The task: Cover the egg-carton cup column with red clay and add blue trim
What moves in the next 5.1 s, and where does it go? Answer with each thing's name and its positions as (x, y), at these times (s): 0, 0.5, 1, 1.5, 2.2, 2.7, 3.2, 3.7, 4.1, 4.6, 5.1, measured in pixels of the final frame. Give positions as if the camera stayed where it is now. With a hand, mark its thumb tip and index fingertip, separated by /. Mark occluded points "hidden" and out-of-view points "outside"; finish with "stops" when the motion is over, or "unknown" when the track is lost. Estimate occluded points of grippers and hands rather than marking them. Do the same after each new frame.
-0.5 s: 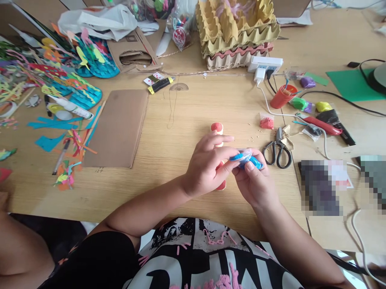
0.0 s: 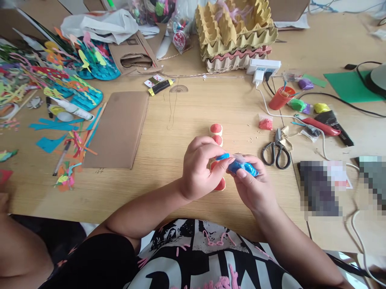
small bag of blue clay: (242, 166) (239, 167) (242, 165) (250, 159) (253, 159) stops
piece of blue clay: (223, 157) (230, 140) (224, 131) (219, 131) (224, 172) (232, 169) (221, 175) stops
left hand: (231, 157)/(227, 153) (236, 162)/(233, 142) (235, 156)/(223, 130) (225, 138)/(219, 131) (203, 149)/(227, 178) (201, 145)/(226, 165) (224, 177)/(227, 172) (224, 182)/(222, 168) (222, 177)/(221, 176) (219, 178)/(216, 177) (218, 178)/(213, 176)
right hand: (237, 170)/(241, 161) (238, 162)/(239, 162) (247, 151)/(247, 156) (246, 144)/(251, 151) (218, 176)/(217, 167) (223, 170)/(229, 168) (220, 171)/(222, 182) (220, 174)/(222, 183) (216, 178)/(219, 181) (216, 174)/(216, 188) (219, 171)/(217, 187)

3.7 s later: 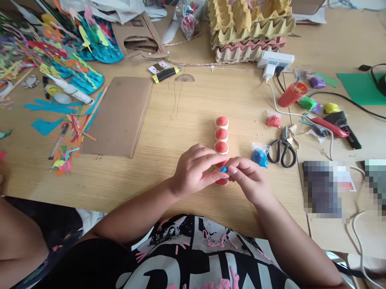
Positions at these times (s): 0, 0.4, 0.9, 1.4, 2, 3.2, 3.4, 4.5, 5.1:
piece of blue clay: (224, 169) (224, 169) (225, 169) (225, 168) (220, 166) (232, 134) (233, 137) (228, 135) (225, 138)
left hand: (230, 176)/(229, 161) (228, 171)/(227, 169) (225, 172)/(222, 171) (225, 171)/(218, 169) (228, 167)/(228, 164) (228, 136)/(229, 135) (228, 137)/(231, 136) (230, 141)/(229, 132) (225, 135)/(218, 140)
right hand: (228, 167)/(227, 177) (223, 171)/(224, 175) (223, 167)/(221, 182) (227, 164)/(222, 181) (226, 165)/(223, 169) (234, 137)/(231, 140) (233, 137)/(231, 141) (227, 133)/(226, 146) (228, 132)/(227, 151)

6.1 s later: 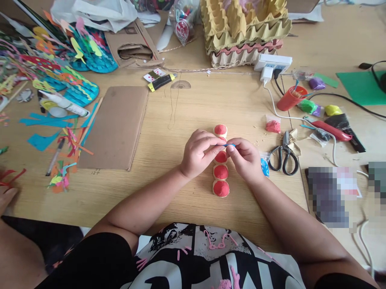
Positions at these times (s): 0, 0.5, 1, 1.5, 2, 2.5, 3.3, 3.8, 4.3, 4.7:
piece of blue clay: (229, 145) (223, 145) (226, 146) (224, 147) (225, 145) (229, 146) (233, 149) (238, 139) (239, 138) (254, 130)
egg-carton cup strip with red clay: (221, 158) (221, 158) (221, 158) (221, 158) (221, 158) (221, 158) (221, 158) (221, 158) (226, 158) (233, 150)
left hand: (224, 145)/(225, 144) (223, 146)/(225, 143) (223, 146)/(226, 143) (224, 146)/(226, 145) (224, 145)/(227, 141) (224, 146)/(224, 144) (225, 148)/(223, 148) (220, 139)/(215, 145) (217, 137)/(212, 147) (226, 147)/(215, 144)
right hand: (227, 146)/(223, 149) (231, 144)/(222, 148) (230, 144)/(227, 154) (229, 144)/(227, 153) (229, 143)/(228, 151) (223, 149)/(224, 143) (223, 150)/(225, 147) (238, 132)/(238, 143) (244, 130)/(240, 142) (268, 120)/(253, 135)

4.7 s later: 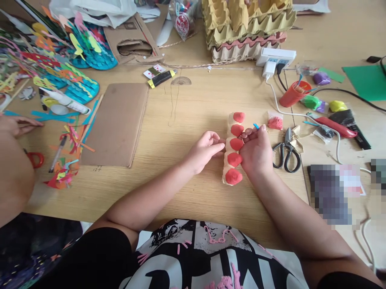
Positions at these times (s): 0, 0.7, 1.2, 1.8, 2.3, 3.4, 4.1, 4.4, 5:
piece of blue clay: (256, 126) (233, 139) (241, 141) (254, 128) (231, 140) (230, 142) (228, 140) (228, 141) (225, 141)
egg-carton cup strip with red clay: (234, 147) (213, 129) (213, 129) (223, 121) (220, 115) (222, 116) stops
left hand: (226, 144)/(216, 141) (208, 128)/(203, 129) (209, 125)/(205, 131) (221, 132)/(227, 140) (218, 130)/(222, 131) (223, 136)/(223, 134) (216, 131)/(221, 130) (218, 133)/(222, 132) (216, 131)/(221, 130)
right hand: (270, 116)/(255, 131) (238, 132)/(237, 139) (243, 130)/(237, 143) (258, 114)/(252, 130) (234, 135)/(235, 138) (225, 142)/(226, 136) (227, 142)/(229, 142) stops

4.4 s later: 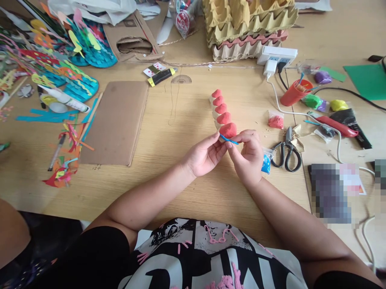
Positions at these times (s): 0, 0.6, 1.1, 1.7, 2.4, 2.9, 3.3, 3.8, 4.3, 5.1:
left hand: (219, 132)/(223, 130) (217, 130)/(221, 129) (220, 130)/(219, 131) (209, 128)/(219, 128) (212, 130)/(218, 130) (214, 131)/(221, 129) (213, 129)/(223, 129) (215, 132)/(222, 131) (218, 139)/(225, 128) (218, 138)/(222, 133)
right hand: (226, 142)/(229, 142) (225, 142)/(228, 142) (226, 140)/(229, 141) (234, 138)/(232, 138) (234, 134)/(235, 138) (241, 127)/(233, 138) (234, 131)/(232, 145) (232, 127)/(230, 140) stops

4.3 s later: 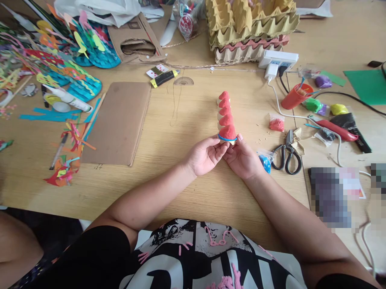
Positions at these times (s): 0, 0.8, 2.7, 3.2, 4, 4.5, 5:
thin blue sculpting tool: hidden hidden hidden hidden (248, 122) (232, 138) (257, 132)
left hand: (220, 140)/(226, 130) (219, 140)/(223, 135) (215, 137)/(221, 132) (216, 137)/(220, 134) (213, 134)/(217, 131) (213, 134)/(219, 131) (213, 134)/(220, 130)
right hand: (235, 127)/(233, 142) (233, 129)/(231, 141) (313, 94)/(315, 95) (311, 96)/(311, 104) (237, 118)/(242, 126) (226, 140)/(231, 142) (254, 125)/(244, 128)

